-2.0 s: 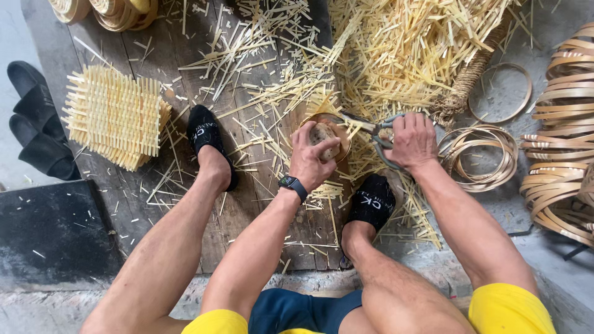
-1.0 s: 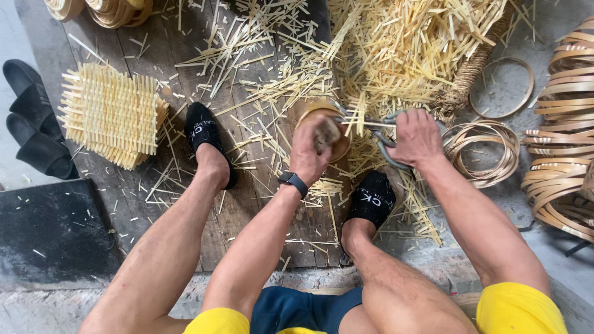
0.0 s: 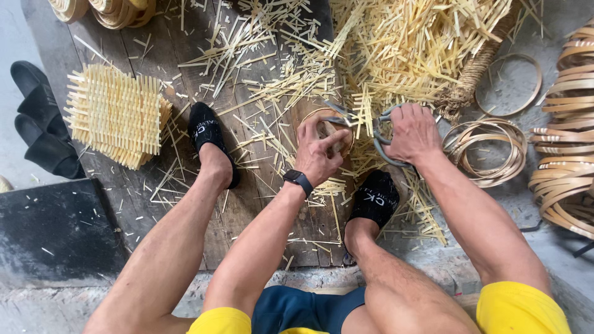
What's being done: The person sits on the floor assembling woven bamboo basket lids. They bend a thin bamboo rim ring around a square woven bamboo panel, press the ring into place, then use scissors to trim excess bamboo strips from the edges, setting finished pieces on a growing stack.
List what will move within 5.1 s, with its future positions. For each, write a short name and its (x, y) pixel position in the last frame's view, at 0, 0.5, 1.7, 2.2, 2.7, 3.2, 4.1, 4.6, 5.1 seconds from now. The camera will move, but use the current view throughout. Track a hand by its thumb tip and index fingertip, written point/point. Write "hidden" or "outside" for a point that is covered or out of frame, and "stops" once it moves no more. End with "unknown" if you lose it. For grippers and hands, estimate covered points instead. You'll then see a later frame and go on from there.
large metal scissors: (373, 122) (404, 102) stops
round wooden mold with block handle: (327, 134) (327, 136) (333, 152) (328, 145) (329, 159) (336, 153) (334, 157) (307, 150) (307, 150)
round woven bamboo lid: (325, 130) (326, 135) (333, 151) (328, 145) (324, 152) (329, 135) outside outside hidden
woven bamboo panel: (115, 113) (115, 113) (115, 113) (115, 113) (115, 113) (115, 113) (115, 113) (115, 113) (128, 66)
left hand: (336, 155)/(346, 133) (320, 111)/(309, 101) (317, 161)/(319, 158) (313, 162)/(312, 158) (310, 160)/(310, 148) (317, 128)/(319, 127) (287, 106)/(296, 123) (204, 115)/(181, 105) (165, 121)/(152, 95)
right hand: (386, 134)/(401, 121) (397, 130)/(422, 110) (352, 148)/(355, 152) (347, 154)/(347, 156) (347, 156)/(357, 149) (337, 155)/(345, 151) (354, 156)/(345, 141) (332, 155)/(329, 152) (361, 141)/(349, 141)

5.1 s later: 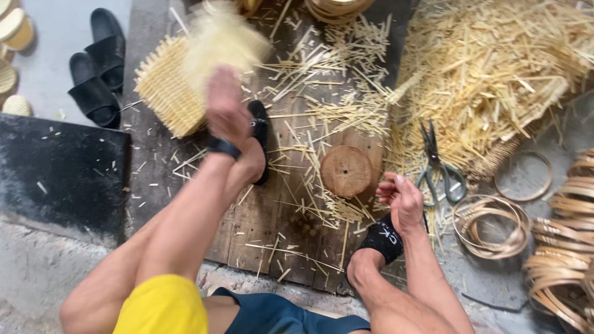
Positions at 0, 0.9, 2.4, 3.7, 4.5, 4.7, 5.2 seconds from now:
woven bamboo panel: (223, 48) (346, 170) (354, 174) stops
thin bamboo rim ring: hidden hidden (408, 250) (379, 199) (348, 174) stops
left hand: (238, 103)/(240, 78) (324, 168)/(318, 162) (409, 158)/(402, 207) (366, 146)/(359, 163) (324, 161)/(323, 157) stops
right hand: (401, 178)/(386, 175) (367, 176)/(376, 173) (415, 215)/(414, 205) (426, 175)/(411, 193) (374, 173)/(378, 166) stops

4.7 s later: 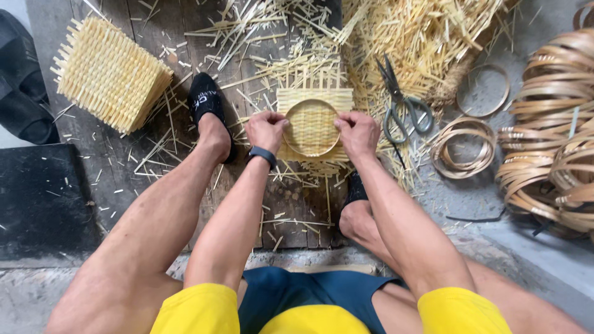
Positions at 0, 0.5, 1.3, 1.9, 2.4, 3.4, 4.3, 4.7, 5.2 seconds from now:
large metal scissors: (397, 96) (397, 96) (397, 96) (397, 96) (397, 96) (397, 98) (392, 137) (389, 138) (383, 130)
round wooden mold with block handle: hidden hidden hidden hidden hidden (315, 123) (323, 113) (321, 110) (333, 114)
woven bamboo panel: (314, 124) (314, 124) (314, 124) (319, 118) (317, 119) (321, 121) (326, 110) (323, 107) (334, 110)
thin bamboo rim ring: (311, 128) (310, 128) (312, 128) (316, 124) (317, 123) (316, 122) (322, 112) (320, 109) (333, 113)
left hand: (285, 120)/(282, 117) (286, 120)/(281, 115) (288, 116)/(283, 115) (316, 94)/(316, 92) (314, 91)/(309, 95) (312, 154)/(310, 143) (331, 136)/(323, 99) (331, 133)/(324, 97) (339, 131)/(329, 97)
right hand: (337, 120)/(339, 114) (335, 120)/(337, 115) (334, 117)/(338, 112) (309, 141)/(309, 153) (327, 97)/(334, 112) (399, 131)/(418, 114) (372, 136)/(367, 145) (377, 143)/(390, 149) (394, 134)/(406, 130)

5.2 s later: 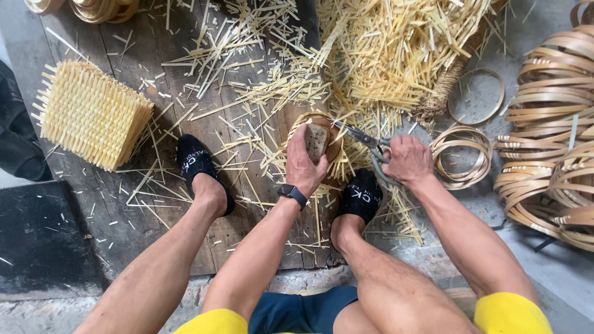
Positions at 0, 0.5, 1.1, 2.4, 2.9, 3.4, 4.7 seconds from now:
large metal scissors: (373, 145) (365, 137) (358, 135) (351, 129) (349, 131) (350, 130) (409, 127)
round wooden mold with block handle: (316, 140) (316, 139) (314, 140) (311, 139) (308, 147) (305, 141) (301, 135)
woven bamboo panel: (316, 136) (315, 135) (311, 134) (309, 134) (309, 141) (304, 139) (301, 133)
thin bamboo rim ring: (316, 138) (315, 139) (313, 138) (310, 138) (308, 145) (304, 141) (301, 133)
left hand: (323, 156)/(309, 124) (307, 158)/(318, 125) (330, 150)/(311, 122) (310, 161)/(311, 124) (304, 161)/(319, 133) (309, 164)/(320, 149) (317, 149)/(302, 121)
right hand: (382, 152)/(395, 147) (377, 147)/(392, 136) (364, 148)/(383, 136) (363, 141)/(379, 130) (370, 137)/(376, 131) (365, 134)/(377, 131) (405, 132)/(413, 128)

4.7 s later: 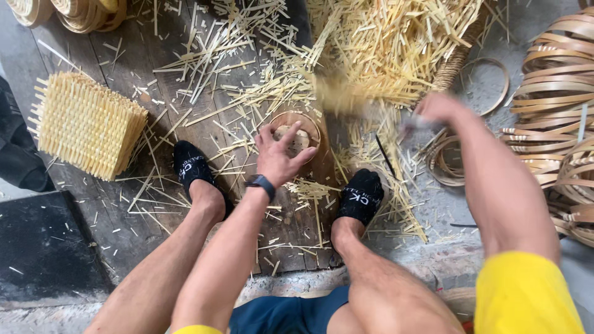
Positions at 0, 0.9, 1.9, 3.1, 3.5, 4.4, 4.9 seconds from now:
large metal scissors: (408, 122) (376, 101) stops
round wooden mold with block handle: (295, 137) (314, 154) (312, 161) (340, 164) (304, 157) (294, 151) hidden
woven bamboo panel: (295, 135) (315, 150) (307, 153) outside stops
thin bamboo rim ring: (295, 135) (315, 150) (307, 153) outside stops
woven bamboo panel: (85, 124) (85, 124) (85, 124) (85, 124) (85, 124) (48, 101) (296, 149)
left hand: (312, 151)/(296, 123) (311, 123)/(309, 119) (295, 157)/(295, 151) (242, 78)/(245, 85) (287, 144)/(284, 136) (63, 136)/(56, 125) (290, 188)/(283, 166)
right hand: (404, 129)/(412, 124) (327, 138)/(329, 136) (328, 155)/(333, 145) (358, 155)/(345, 148) (319, 152)/(313, 152) (340, 148)/(329, 151) (324, 150)/(328, 146)

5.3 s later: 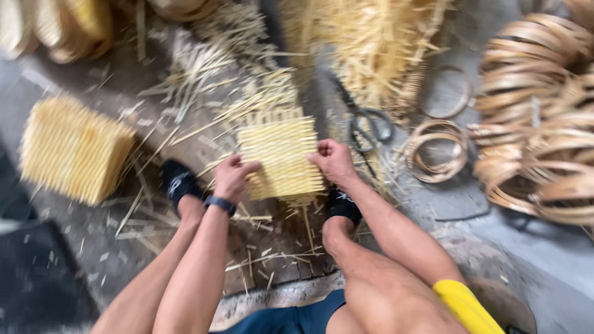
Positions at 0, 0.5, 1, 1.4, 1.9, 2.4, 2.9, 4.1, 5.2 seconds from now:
thin bamboo rim ring: (444, 92) (449, 89) (353, 156) (313, 165) (313, 178) (289, 169) (283, 161) (282, 164) (283, 159)
left hand: (260, 164)/(252, 157) (243, 152)/(214, 135) (281, 116)/(302, 123) (276, 139)/(288, 136) (286, 143)/(286, 159) (259, 164)/(256, 158) (255, 160)/(253, 156) (255, 163)/(251, 159) (281, 123)/(280, 126)
right hand: (310, 151)/(314, 144) (425, 114)/(430, 108) (381, 170)/(372, 165) (353, 143)/(337, 151) (336, 144)/(337, 163) (316, 149)/(315, 144) (304, 149)/(307, 144) (300, 153)/(305, 145) (297, 154)/(299, 161)

